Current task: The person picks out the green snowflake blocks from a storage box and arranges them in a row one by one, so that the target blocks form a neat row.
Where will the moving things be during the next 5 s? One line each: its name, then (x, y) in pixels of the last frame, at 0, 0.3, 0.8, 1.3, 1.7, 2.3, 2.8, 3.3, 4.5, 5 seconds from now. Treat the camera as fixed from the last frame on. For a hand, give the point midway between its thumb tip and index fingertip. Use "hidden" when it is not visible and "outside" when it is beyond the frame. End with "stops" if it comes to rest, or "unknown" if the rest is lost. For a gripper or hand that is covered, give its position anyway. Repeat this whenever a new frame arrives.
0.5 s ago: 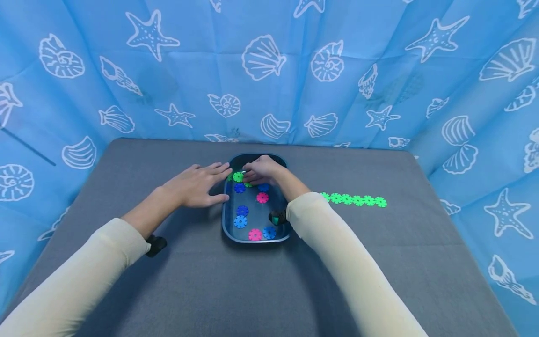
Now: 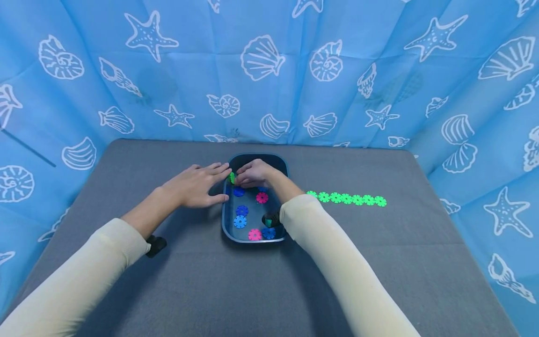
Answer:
green snowflake block: (233, 177) (232, 176) (234, 177) (236, 173) (254, 163) (323, 173) (376, 191) (396, 199) (390, 202) (390, 201)
right hand: (241, 176) (238, 177) (238, 176) (245, 171) (264, 163) (332, 171) (385, 188) (405, 197) (401, 192) (358, 155)

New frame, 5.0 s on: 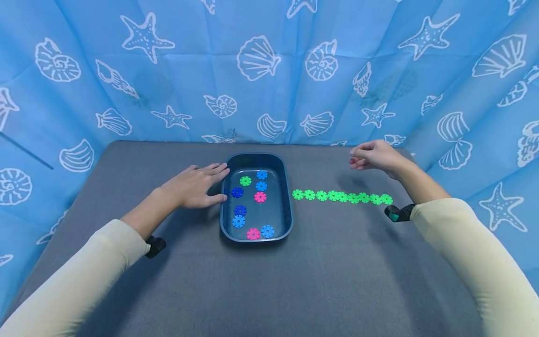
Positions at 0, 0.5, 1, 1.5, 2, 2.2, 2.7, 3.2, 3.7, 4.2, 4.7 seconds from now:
green snowflake block: (246, 181) (246, 181) (246, 181) (244, 180) (239, 180) (235, 181) (231, 177) (231, 175) (234, 171) (245, 156) hidden
right hand: (355, 154) (291, 149) (258, 168) (251, 175) (248, 177) (244, 178) (239, 179) (235, 177) (241, 173) (255, 157) unknown

